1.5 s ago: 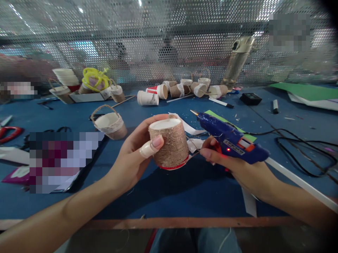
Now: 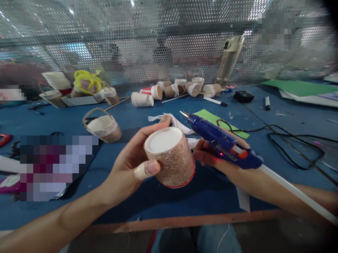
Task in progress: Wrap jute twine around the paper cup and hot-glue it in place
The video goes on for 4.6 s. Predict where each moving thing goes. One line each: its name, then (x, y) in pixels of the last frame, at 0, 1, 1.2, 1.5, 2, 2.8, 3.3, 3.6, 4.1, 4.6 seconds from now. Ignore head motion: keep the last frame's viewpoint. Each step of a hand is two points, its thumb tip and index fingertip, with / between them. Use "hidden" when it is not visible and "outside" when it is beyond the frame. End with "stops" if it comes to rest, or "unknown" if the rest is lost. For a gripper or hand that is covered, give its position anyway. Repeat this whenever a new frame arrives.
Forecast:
twine-wrapped paper cup with red rim: (170, 157) (168, 152) (161, 144) (154, 137) (150, 137) (151, 137) (150, 136) (149, 137) (149, 137) (153, 138)
blue hot glue gun: (222, 142) (222, 146) (227, 149) (239, 145) (237, 167) (236, 175) (235, 169) (235, 174) (231, 172) (235, 156)
left hand: (158, 162)/(165, 128) (162, 150)/(168, 128) (148, 138)/(163, 121) (142, 128)/(153, 114) (140, 128)/(156, 125) (142, 131)/(155, 124) (139, 125)/(147, 112) (143, 126)/(149, 127) (138, 125)/(140, 124) (138, 124)/(146, 121)
right hand: (193, 156)/(207, 151) (195, 163)/(205, 152) (196, 161)/(203, 157) (204, 153)/(208, 149) (210, 168)/(223, 168) (213, 163)/(227, 168) (215, 163)/(228, 165) (214, 162)/(228, 167) (214, 165)/(225, 166) (202, 159)/(204, 155)

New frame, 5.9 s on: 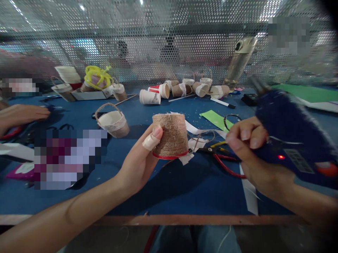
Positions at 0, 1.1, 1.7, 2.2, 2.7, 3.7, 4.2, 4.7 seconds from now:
twine-wrapped paper cup with red rim: (171, 136) (178, 139) (179, 140) (177, 138) (177, 138) (182, 140) stops
blue hot glue gun: (296, 137) hidden (226, 165) (238, 157) (236, 141) (234, 138) (233, 139) (233, 143)
left hand: (160, 126)/(174, 122) (168, 128)/(185, 123) (170, 129)/(186, 121) (168, 128)/(181, 121) (170, 131)/(178, 121) (174, 135)/(182, 122) (174, 135)/(183, 122) (181, 144)/(183, 124)

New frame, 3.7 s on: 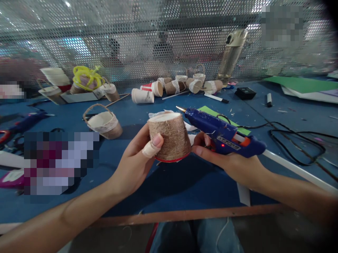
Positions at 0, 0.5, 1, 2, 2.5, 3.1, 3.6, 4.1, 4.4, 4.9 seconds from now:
twine-wrapped paper cup with red rim: (170, 138) (171, 139) (169, 139) (172, 139) (160, 132) (150, 127) (149, 132) (151, 135) (150, 133) (151, 131)
blue hot glue gun: (222, 133) (222, 134) (221, 138) (224, 142) (232, 147) (254, 167) (237, 163) (237, 176) (236, 173) (239, 172)
left hand: (161, 133)/(171, 119) (161, 134)/(171, 119) (169, 142)/(172, 122) (168, 139)/(176, 129) (152, 131)/(162, 117) (133, 120)/(158, 114) (137, 126)/(155, 108) (141, 129)/(155, 114) (140, 129)/(154, 111) (139, 126)/(154, 113)
right hand: (190, 152)/(209, 150) (191, 156)/(207, 150) (188, 155)/(204, 151) (194, 161)/(201, 148) (198, 158)/(211, 157) (215, 178)/(221, 175) (212, 167)/(225, 163) (212, 167)/(227, 170) (214, 165)/(227, 166) (214, 166)/(227, 166)

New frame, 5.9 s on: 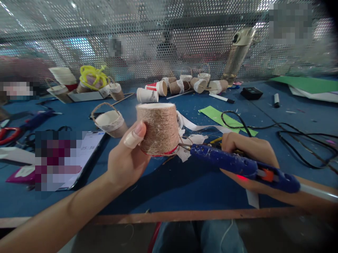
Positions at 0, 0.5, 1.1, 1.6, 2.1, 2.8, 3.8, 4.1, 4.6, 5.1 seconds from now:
twine-wrapped paper cup with red rim: (158, 130) (169, 135) (182, 134) (184, 134) (182, 132) (173, 131) (177, 135) (179, 137) stops
blue hot glue gun: (239, 166) (241, 135) (225, 129) (230, 129) (239, 133) (249, 135) (238, 127) (237, 127) (235, 129) (239, 130)
left hand: (146, 120)/(158, 119) (156, 128)/(168, 126) (173, 134)/(177, 124) (177, 133)/(181, 122) (172, 132)/(178, 123) (162, 126)/(173, 119) (167, 135)/(174, 119) (167, 137)/(175, 119) (169, 138)/(176, 119) (170, 139)/(175, 129)
right hand: (221, 162)/(233, 162) (206, 147)/(207, 137) (194, 155)/(201, 133) (196, 151)/(213, 133) (209, 139)/(218, 134) (206, 152)/(220, 145) (203, 140)/(209, 142) (203, 141)/(210, 143) (202, 145)/(209, 139) (203, 145)/(211, 140)

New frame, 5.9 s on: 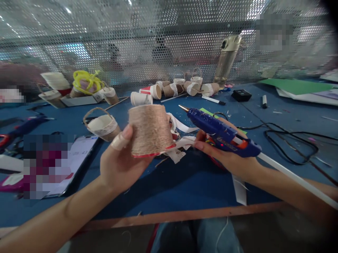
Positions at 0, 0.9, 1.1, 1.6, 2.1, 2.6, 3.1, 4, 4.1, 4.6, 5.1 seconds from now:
twine-wrapped paper cup with red rim: (151, 131) (151, 130) (150, 131) (149, 132) (147, 130) (151, 131) (148, 131) (154, 131) (156, 131) (158, 132) (160, 133)
blue hot glue gun: (222, 133) (227, 163) (227, 165) (224, 171) (224, 162) (225, 172) (223, 167) (220, 143) (216, 145) (222, 145) (231, 140)
left hand: (133, 123)/(153, 117) (138, 120)/(155, 118) (139, 123)/(154, 121) (140, 126)/(152, 115) (134, 123)/(140, 108) (135, 121)/(147, 112) (138, 120)/(149, 107) (141, 121)/(147, 121) (142, 121)/(153, 120) (148, 124)/(157, 117) (156, 128)/(154, 115)
right hand: (193, 146)/(202, 140) (204, 166)/(220, 164) (205, 166)/(221, 165) (208, 167)/(219, 167) (209, 162)/(220, 162) (210, 168)/(219, 167) (208, 164)/(220, 165) (195, 154)/(200, 148) (189, 166)/(193, 148) (186, 164)/(190, 152) (192, 149)/(196, 147)

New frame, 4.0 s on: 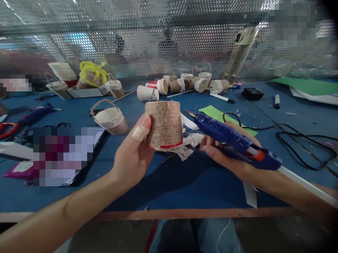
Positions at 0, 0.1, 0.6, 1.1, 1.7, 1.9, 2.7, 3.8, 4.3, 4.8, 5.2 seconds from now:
twine-wrapped paper cup with red rim: (164, 125) (166, 126) (167, 126) (169, 128) (171, 129) (173, 130) (177, 131) (176, 134) (178, 135) (176, 137) (171, 129)
blue hot glue gun: (234, 141) (230, 144) (237, 143) (247, 139) (237, 130) (237, 130) (235, 130) (231, 134) (229, 133) (227, 136) (230, 141)
left hand: (151, 114)/(157, 114) (152, 115)/(163, 114) (159, 118)/(167, 111) (166, 122)/(164, 109) (168, 124)/(166, 112) (169, 124)/(167, 112) (172, 127)/(174, 114) (177, 133)/(179, 118) (175, 135)/(179, 116) (181, 138)/(179, 117) (161, 124)/(177, 119)
right hand: (204, 152)/(211, 146) (198, 163)/(204, 146) (195, 162)/(201, 149) (203, 147)/(207, 145) (201, 141)/(210, 148) (200, 142)/(209, 148) (200, 140)/(208, 145) (196, 152)/(207, 149) (197, 150)/(207, 147) (197, 156)/(208, 144) (200, 153)/(208, 146)

